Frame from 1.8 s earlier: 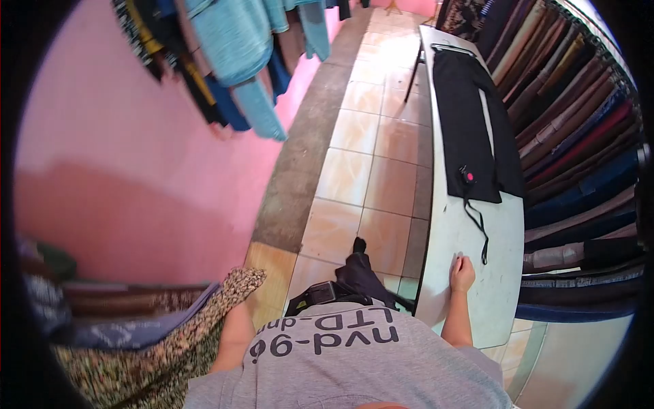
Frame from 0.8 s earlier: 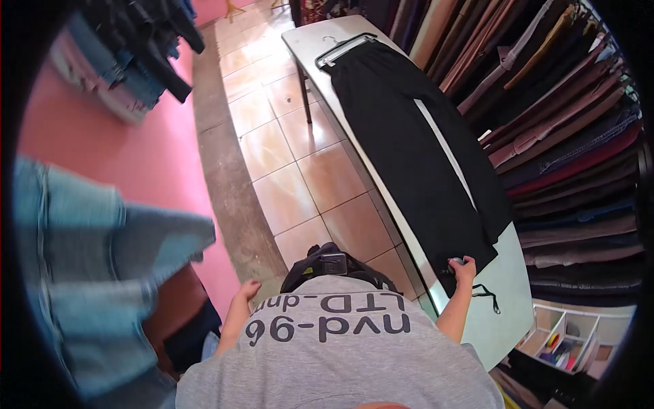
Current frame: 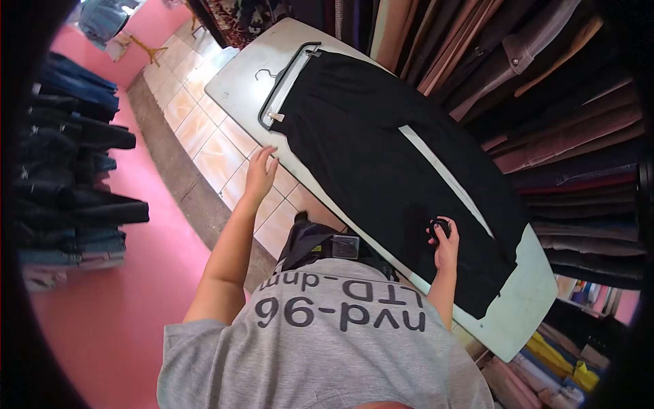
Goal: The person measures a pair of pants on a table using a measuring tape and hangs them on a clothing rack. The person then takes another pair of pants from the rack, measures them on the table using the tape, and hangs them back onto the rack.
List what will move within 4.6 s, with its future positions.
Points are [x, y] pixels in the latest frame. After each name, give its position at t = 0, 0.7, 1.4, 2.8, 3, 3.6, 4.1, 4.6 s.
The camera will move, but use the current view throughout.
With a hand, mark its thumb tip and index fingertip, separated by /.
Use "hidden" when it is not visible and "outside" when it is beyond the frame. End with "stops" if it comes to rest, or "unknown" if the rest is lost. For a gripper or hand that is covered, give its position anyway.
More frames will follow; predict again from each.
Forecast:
round black retractable measuring tape: [439, 228] [379, 178] [315, 125] [314, 122] [327, 131] [367, 160] [400, 188] [425, 209]
left hand: [277, 160]/[275, 148] [287, 119]/[291, 97] [306, 119]/[308, 122] [278, 116]/[281, 101] [278, 118]/[282, 101] [280, 121]/[286, 103] [281, 119]/[285, 104] [284, 117]/[286, 104]
right hand: [438, 224]/[440, 217] [374, 174]/[380, 169] [311, 128]/[317, 120] [312, 128]/[318, 121] [324, 136]/[330, 129] [365, 169]/[373, 161] [397, 196]/[405, 189] [420, 216]/[429, 209]

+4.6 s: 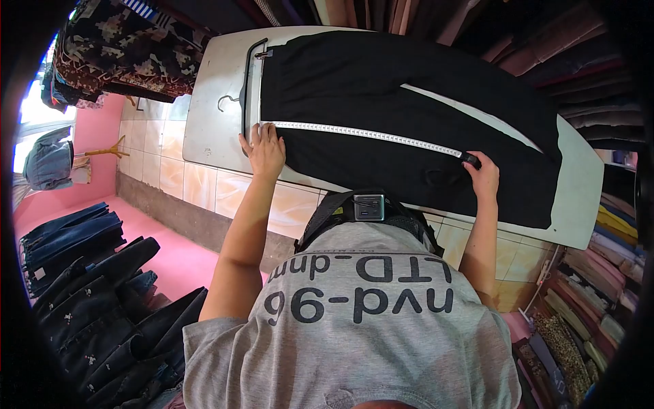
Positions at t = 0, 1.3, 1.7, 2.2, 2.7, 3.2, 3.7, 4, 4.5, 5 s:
round black retractable measuring tape: [471, 160] [514, 181] [520, 182] [518, 180] [519, 181] [540, 189] [558, 199] stops
left hand: [279, 139]/[272, 124] [306, 149]/[308, 128] [313, 147]/[312, 131] [328, 155]/[332, 133] [343, 156]/[336, 135] [354, 158]/[349, 136] [351, 157]/[344, 135] [352, 157]/[344, 135] unknown
right hand: [466, 164]/[470, 152] [506, 183]/[511, 173] [511, 184]/[515, 174] unknown

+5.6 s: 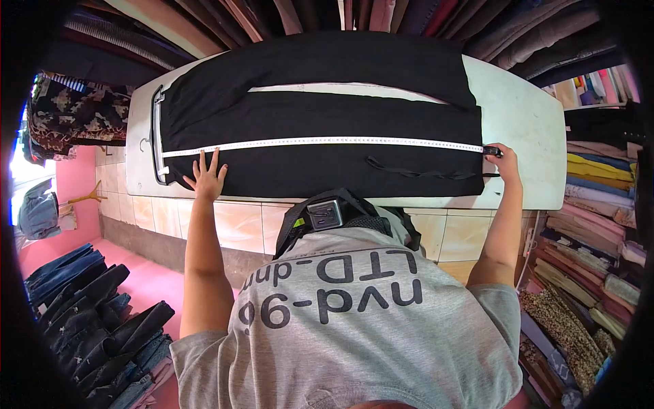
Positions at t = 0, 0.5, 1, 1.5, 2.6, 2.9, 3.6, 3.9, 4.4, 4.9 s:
round black retractable measuring tape: [493, 151] [493, 151] [484, 155] [486, 199] [307, 186] [289, 150] [266, 124] [266, 126] [267, 136] [267, 190]
right hand: [488, 159]/[489, 148] [489, 159]/[489, 148] [478, 159]/[481, 147] [480, 199]/[488, 193] [300, 181]/[304, 181] [285, 146]/[288, 146] [260, 125]/[271, 127] [260, 128]/[271, 129] [260, 137]/[271, 139] [263, 191]/[275, 192]

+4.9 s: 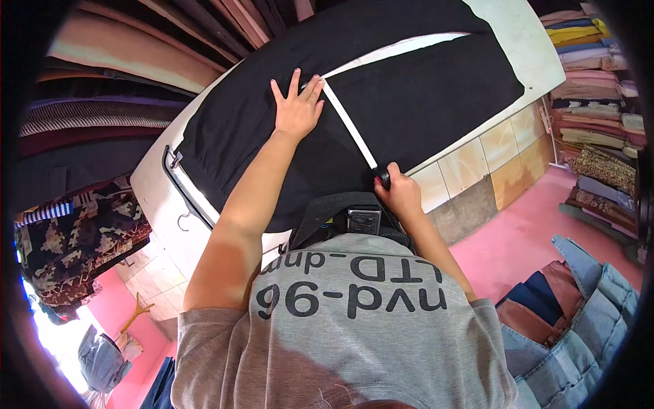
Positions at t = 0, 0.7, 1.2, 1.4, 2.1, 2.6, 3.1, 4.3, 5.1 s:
round black retractable measuring tape: [382, 176] [396, 200] [396, 197] [412, 195] [543, 111] [548, 96] [544, 85] [533, 46] [540, 61]
left hand: [321, 103]/[321, 81] [318, 101]/[321, 79] [320, 101]/[317, 75] [320, 101]/[319, 74] [371, 100]/[364, 75] [416, 108]/[411, 84] [489, 61]/[489, 38] [488, 33]/[487, 31] [486, 42]/[486, 31]
right hand: [376, 180]/[391, 174] [383, 199]/[397, 193] [385, 198]/[398, 191] [400, 194]/[412, 188] [528, 106]/[526, 109] [521, 97]/[522, 97] [518, 92]/[519, 96] [503, 63]/[511, 65] [513, 78]/[520, 80]

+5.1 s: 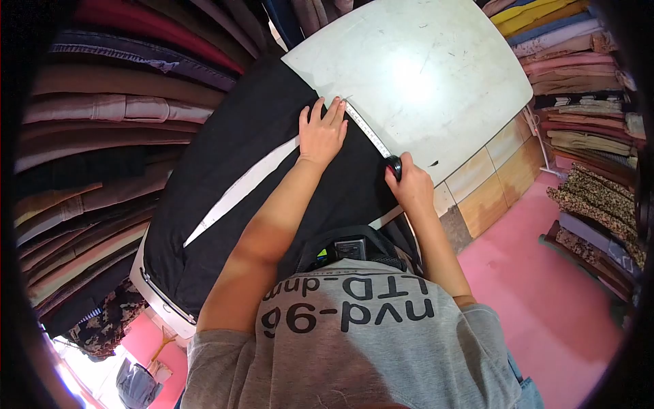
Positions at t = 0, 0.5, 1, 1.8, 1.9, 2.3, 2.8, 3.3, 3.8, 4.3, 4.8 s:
black pants on a clip hanger: [250, 204] [250, 204] [250, 204] [250, 204] [250, 204] [250, 204] [250, 204] [250, 204] [225, 210] [192, 229] [198, 284]
round black retractable measuring tape: [394, 167] [415, 199] [420, 206] [420, 206] [423, 205] [509, 153] [556, 25] [439, 111] stops
left hand: [344, 121]/[342, 102] [342, 121]/[342, 102] [342, 121]/[342, 102] [342, 122]/[342, 102] [342, 123]/[340, 101] [260, 212]/[251, 197] [247, 275]/[229, 270] [240, 283]/[224, 278] [188, 313]/[186, 318] [165, 318]/[173, 318] [144, 344]/[139, 343]
right hand: [388, 169]/[403, 166] [407, 201]/[421, 199] [413, 208]/[424, 203] [412, 207]/[424, 203] [416, 203]/[428, 199] [501, 147]/[513, 141] [536, 10]/[535, 17] [448, 96]/[469, 80] [288, 160]/[296, 126] [220, 276]/[211, 265] [131, 349]/[115, 319]

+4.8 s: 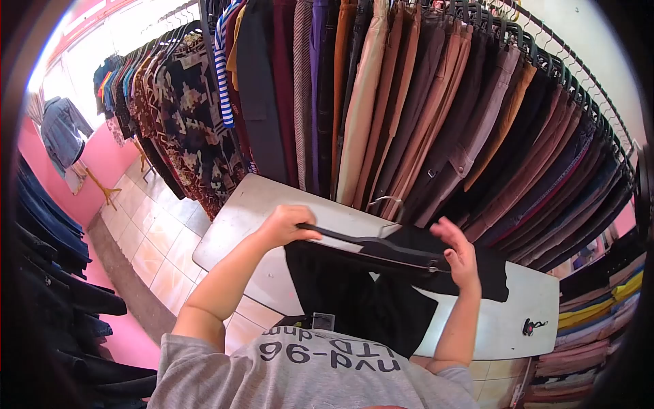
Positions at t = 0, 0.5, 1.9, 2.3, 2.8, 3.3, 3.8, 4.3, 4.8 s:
black pants on a clip hanger: [363, 286] [381, 183] [325, 116] [278, 82] [304, 80] [342, 100] [365, 115] [392, 122] [318, 94]
left hand: [319, 238]/[308, 225] [304, 147]/[294, 108] [306, 77]/[304, 67] [280, 75]/[281, 64] [259, 153]/[265, 136] unknown
right hand: [446, 248]/[442, 222] [476, 176]/[465, 195] unknown

